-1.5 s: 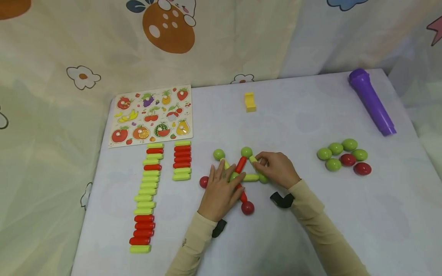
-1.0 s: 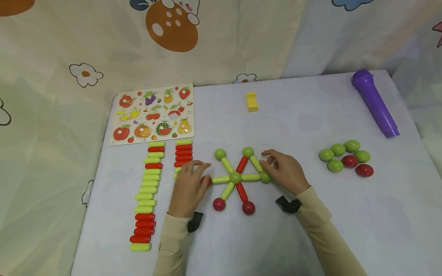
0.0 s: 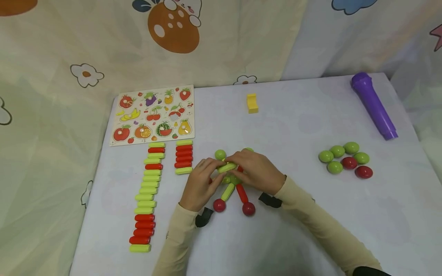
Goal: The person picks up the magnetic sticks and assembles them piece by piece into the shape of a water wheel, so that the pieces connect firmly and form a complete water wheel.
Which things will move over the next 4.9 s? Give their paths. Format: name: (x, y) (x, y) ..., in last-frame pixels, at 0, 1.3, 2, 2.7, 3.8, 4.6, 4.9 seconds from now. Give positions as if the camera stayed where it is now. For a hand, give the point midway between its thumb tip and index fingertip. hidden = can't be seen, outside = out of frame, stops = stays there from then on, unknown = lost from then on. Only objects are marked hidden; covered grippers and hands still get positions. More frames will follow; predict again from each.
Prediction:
green magnetic stick: (227, 167) (231, 154) stops
green magnetic stick: (183, 171) (184, 171) (212, 166) stops
red magnetic stick: (183, 165) (183, 165) (183, 165) (183, 165) (190, 177) (216, 195) (218, 196)
left hand: (227, 171) (187, 173) (213, 167) (212, 182) (194, 176) (223, 197) (227, 199)
right hand: (230, 170) (239, 150) (237, 156) (247, 155) (252, 155) stops

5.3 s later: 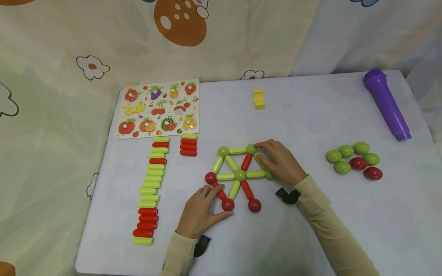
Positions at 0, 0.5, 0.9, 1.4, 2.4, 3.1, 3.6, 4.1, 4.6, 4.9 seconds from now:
magnetic stick-and-ball wheel: (240, 176) (240, 176) (240, 176) (240, 176) (241, 176) (240, 175) (240, 175) (241, 175) (244, 163) (245, 168)
green magnetic stick: (260, 163) (260, 163) (260, 163) (260, 163) (260, 163) (260, 163) (260, 163) (260, 163) (250, 140) (233, 146)
green magnetic stick: (238, 151) (238, 151) (238, 151) (238, 151) (238, 151) (238, 151) (238, 151) (238, 151) (226, 146) (219, 166)
green magnetic stick: (218, 164) (218, 164) (218, 164) (218, 164) (218, 164) (218, 164) (218, 164) (218, 164) (219, 169) (230, 190)
red magnetic stick: (220, 192) (218, 189) (218, 189) (218, 189) (218, 189) (218, 189) (218, 189) (218, 189) (237, 190) (257, 194)
red magnetic stick: (189, 153) (189, 153) (190, 154) (191, 162) (271, 193) (264, 190) (265, 188) (264, 187) (269, 158) (257, 148)
left hand: (230, 201) (193, 163) (192, 158) (196, 163) (260, 206) (260, 205) (260, 204) (256, 199) (228, 188) (247, 207)
right hand: (257, 152) (260, 152) (267, 154) (273, 158) (277, 188) (281, 170) (275, 173) (273, 174) (269, 145) (264, 141)

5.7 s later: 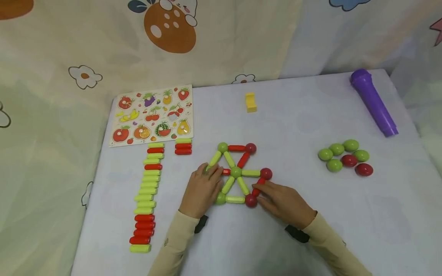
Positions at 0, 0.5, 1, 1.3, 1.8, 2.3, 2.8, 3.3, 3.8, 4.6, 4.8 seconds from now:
magnetic stick-and-ball wheel: (236, 172) (241, 178) (242, 179) (241, 183) stops
green magnetic stick: (215, 159) (220, 194) (226, 201) stops
green magnetic stick: (235, 191) (249, 205) (254, 206) (250, 211) stops
green magnetic stick: (235, 200) (266, 188) (268, 186) (267, 191) stops
red magnetic stick: (258, 187) (253, 157) (253, 157) (253, 161) (257, 163) stops
red magnetic stick: (236, 148) (216, 171) (217, 175) (215, 177) (215, 182) (215, 182) hidden hidden hidden (216, 179) (216, 179)
red magnetic stick: (183, 152) (183, 152) (185, 151) (195, 155) (231, 157) (233, 157) stops
left hand: (224, 178) (241, 206) (188, 157) (197, 156) (231, 161) (233, 159) (233, 158) (234, 158) (231, 159) stops
right hand: (257, 196) (257, 167) (259, 168) (259, 173) (259, 174) (259, 173) (260, 173) (260, 173) (259, 173) (251, 165) (250, 165)

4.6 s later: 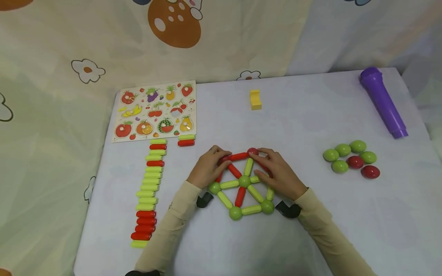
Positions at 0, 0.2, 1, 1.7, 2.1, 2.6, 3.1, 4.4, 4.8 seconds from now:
red magnetic stick: (186, 143) (186, 143) (186, 143) (189, 146) (227, 170) (244, 183) (243, 182) hidden hidden
green magnetic ball: (340, 166) (340, 166) (340, 166) (340, 166) (340, 166) (340, 166) (340, 166) (243, 182) (243, 182)
left hand: (233, 159) (233, 160) (215, 148) (192, 147) (229, 173) (247, 187) (246, 185) (242, 185) (196, 146)
right hand: (254, 165) (254, 165) (260, 162) (277, 173) (270, 175) (271, 174) (340, 164) (243, 186) (256, 183)

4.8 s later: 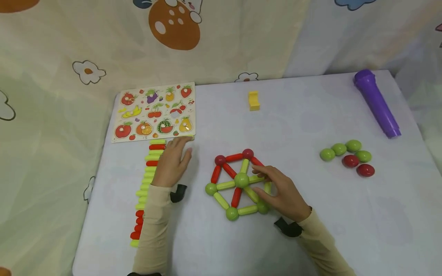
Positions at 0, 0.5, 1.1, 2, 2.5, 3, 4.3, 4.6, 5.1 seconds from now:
green magnetic stick: (186, 139) (190, 143) (214, 156) (259, 177) stops
green magnetic stick: (157, 142) (157, 142) (157, 142) (157, 142) (157, 142) (157, 142) (161, 140) (210, 147) (282, 172)
left hand: (195, 146) (189, 145) (215, 159) (251, 181) (257, 180) (257, 181) (163, 138) (211, 146) (269, 177)
right hand: (254, 182) (262, 179) (261, 175) (264, 177) (263, 176) (270, 172) (283, 166) (277, 167) (274, 171)

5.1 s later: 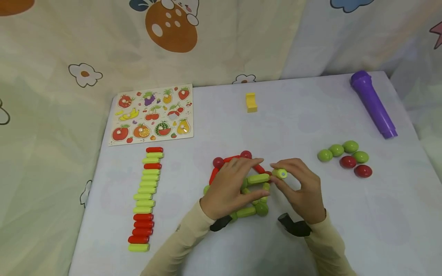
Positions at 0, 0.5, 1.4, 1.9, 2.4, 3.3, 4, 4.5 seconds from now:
green magnetic ball: (325, 156) (325, 156) (292, 166) (274, 173) stops
red magnetic stick: (155, 150) (155, 150) (155, 150) (155, 150) (155, 150) (181, 140) (241, 164) (243, 166)
left hand: (267, 179) (258, 181) (259, 182) (259, 181) (247, 169) (188, 141) (245, 166) (247, 165)
right hand: (272, 173) (266, 178) (294, 168) (274, 176) (273, 172) (286, 171) stops

